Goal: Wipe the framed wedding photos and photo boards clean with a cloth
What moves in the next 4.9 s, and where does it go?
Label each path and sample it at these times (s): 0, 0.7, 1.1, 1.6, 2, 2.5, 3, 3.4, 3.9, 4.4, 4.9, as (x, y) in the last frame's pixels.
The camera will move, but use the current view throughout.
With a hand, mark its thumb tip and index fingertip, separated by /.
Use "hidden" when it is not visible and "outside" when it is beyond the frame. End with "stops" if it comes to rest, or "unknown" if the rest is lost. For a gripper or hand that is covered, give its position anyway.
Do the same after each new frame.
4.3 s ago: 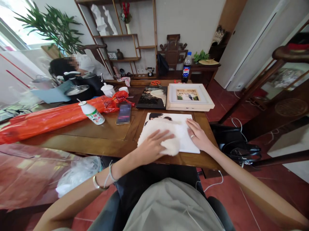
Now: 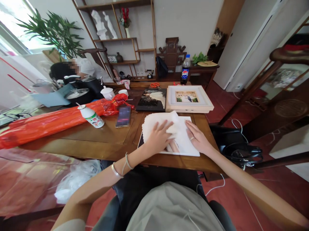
fluffy white cloth: (160, 127) (160, 131) (167, 137) (163, 129) (175, 119) (141, 121) (141, 124) (162, 135) (146, 122) (153, 131) (150, 127)
left hand: (173, 140)/(173, 137) (177, 140)/(175, 137) (183, 148)/(182, 143) (177, 136)/(177, 134) (184, 121)/(187, 123) (149, 127)/(153, 125) (150, 130)/(155, 127) (170, 148)/(174, 148) (157, 131)/(159, 129) (163, 144)/(165, 143) (160, 140)/(159, 139)

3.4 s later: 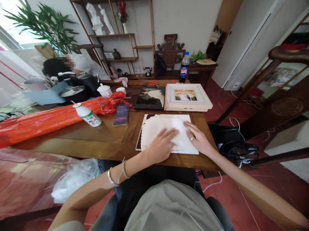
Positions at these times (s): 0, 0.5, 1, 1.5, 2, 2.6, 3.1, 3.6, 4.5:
fluffy white cloth: (161, 133) (144, 120) (152, 129) (148, 126) (146, 123) (154, 146) (152, 118) (158, 138) (162, 131)
left hand: (168, 147)/(173, 146) (156, 129)/(157, 128) (162, 143)/(164, 141) (159, 139)/(158, 138) (156, 135)/(155, 132) (163, 163)/(162, 161) (163, 128)/(163, 125) (169, 156)/(167, 154) (175, 146)/(173, 144)

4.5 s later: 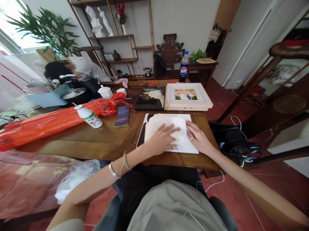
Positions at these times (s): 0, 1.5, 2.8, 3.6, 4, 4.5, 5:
fluffy white cloth: (162, 131) (168, 117) (148, 125) (147, 122) (153, 138) (152, 116) (155, 141)
left hand: (176, 146)/(174, 143) (181, 124)/(181, 123) (155, 136)/(157, 136) (155, 131)/(156, 130) (160, 154)/(159, 154) (160, 125)/(160, 124) (164, 157)/(162, 156)

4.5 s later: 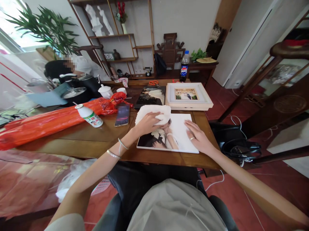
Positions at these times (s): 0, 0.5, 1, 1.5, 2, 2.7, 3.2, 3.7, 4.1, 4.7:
fluffy white cloth: (153, 116) (155, 141) (151, 117) (154, 149) (158, 120) (162, 132) (169, 132) (168, 129) (178, 118) (146, 117)
left hand: (161, 125)/(160, 124) (164, 157)/(162, 156) (160, 126)/(160, 124) (162, 165)/(164, 160) (168, 128)/(168, 126) (174, 147)/(174, 144) (180, 141)/(179, 138) (176, 137)/(178, 134) (182, 124)/(186, 124) (152, 124)/(153, 124)

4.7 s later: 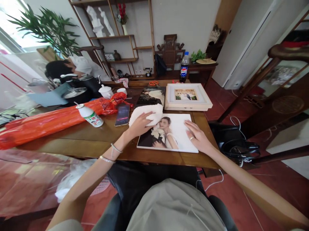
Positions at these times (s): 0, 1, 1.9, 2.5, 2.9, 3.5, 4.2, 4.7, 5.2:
fluffy white cloth: (146, 117) (147, 121) (145, 126) (143, 125) (150, 132) (145, 119) (148, 115) (161, 149) (152, 120)
left hand: (152, 124)/(153, 124) (156, 131)/(157, 130) (153, 135)/(156, 135) (153, 132)/(154, 131) (157, 143)/(159, 143) (154, 128)/(155, 128) (156, 123)/(156, 122) (169, 167)/(170, 164) (163, 129)/(162, 126)

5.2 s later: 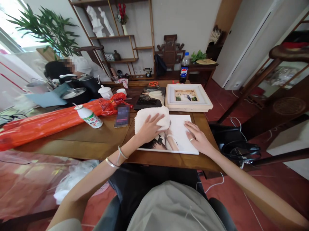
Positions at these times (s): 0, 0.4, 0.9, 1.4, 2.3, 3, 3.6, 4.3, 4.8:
fluffy white cloth: (152, 121) (164, 149) (165, 125) (170, 146) (166, 129) (157, 119) (144, 125) (145, 121) (155, 135)
left hand: (163, 130)/(162, 128) (177, 171)/(174, 165) (179, 136)/(175, 134) (183, 161)/(180, 156) (176, 139)/(178, 135) (160, 125)/(165, 125) (146, 136)/(155, 133) (154, 129)/(156, 128) (164, 146)/(166, 144)

